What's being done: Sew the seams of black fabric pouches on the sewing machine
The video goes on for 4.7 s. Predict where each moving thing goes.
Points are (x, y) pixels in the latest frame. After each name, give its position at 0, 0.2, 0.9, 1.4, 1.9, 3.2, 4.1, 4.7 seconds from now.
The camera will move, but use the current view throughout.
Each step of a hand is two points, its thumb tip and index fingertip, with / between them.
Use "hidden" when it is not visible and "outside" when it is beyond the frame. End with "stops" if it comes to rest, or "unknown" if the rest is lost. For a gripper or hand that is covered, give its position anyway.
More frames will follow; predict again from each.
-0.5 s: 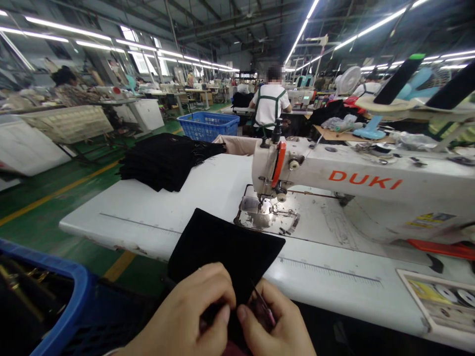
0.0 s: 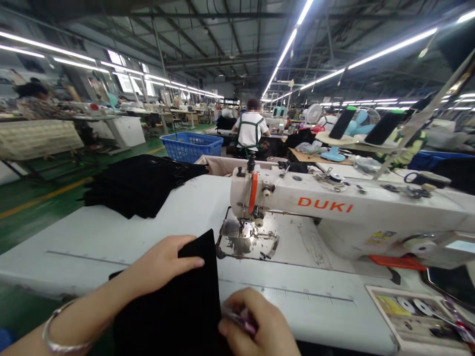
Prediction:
black fabric zipper pouch: (177, 302) (181, 271) (202, 230) (205, 228) (206, 226) stops
pink thread snips: (241, 321) (278, 267) (294, 250) stops
left hand: (206, 258)/(208, 255) (216, 226)/(216, 223) (233, 241)/(240, 234) (239, 233)/(242, 235) (239, 233)/(240, 237) (237, 239)/(244, 240) (232, 254)/(241, 254) (234, 253)/(245, 250)
right hand: (236, 311)/(237, 298) (274, 271)/(273, 264) (244, 255)/(236, 252) (248, 252)/(240, 249) (249, 250)/(242, 248) (248, 250)/(239, 248) (255, 251)/(249, 251) (252, 250)/(242, 245)

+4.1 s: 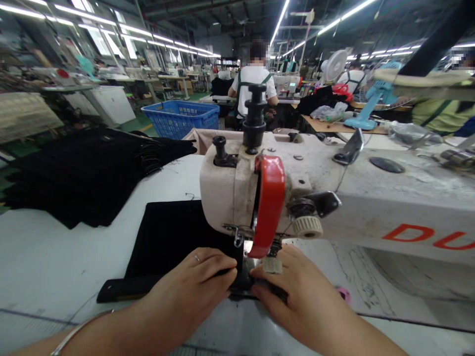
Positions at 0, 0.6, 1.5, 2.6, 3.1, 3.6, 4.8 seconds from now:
black fabric zipper pouch: (183, 247) (185, 244) (188, 228) (190, 221) stops
left hand: (224, 286)/(240, 282) (227, 287)/(244, 281) (231, 271)/(244, 263) (236, 260)/(243, 261) (237, 254)/(243, 258) (236, 250)/(244, 254) (236, 248)/(243, 252)
right hand: (261, 284)/(251, 285) (257, 285)/(239, 275) (255, 280)/(238, 265) (257, 266)/(243, 259) (257, 262)/(254, 270) (259, 256)/(246, 251) (256, 255)/(255, 264)

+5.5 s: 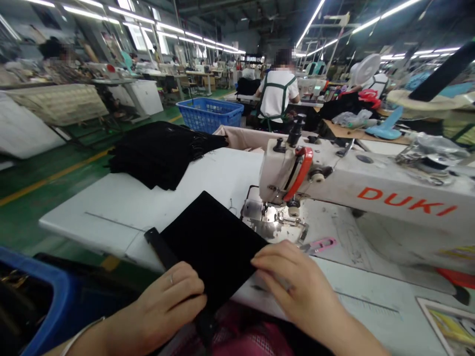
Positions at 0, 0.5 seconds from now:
black fabric zipper pouch: (208, 252) (194, 282)
left hand: (192, 297)/(208, 304) (178, 332)/(190, 353)
right hand: (263, 268)/(252, 264) outside

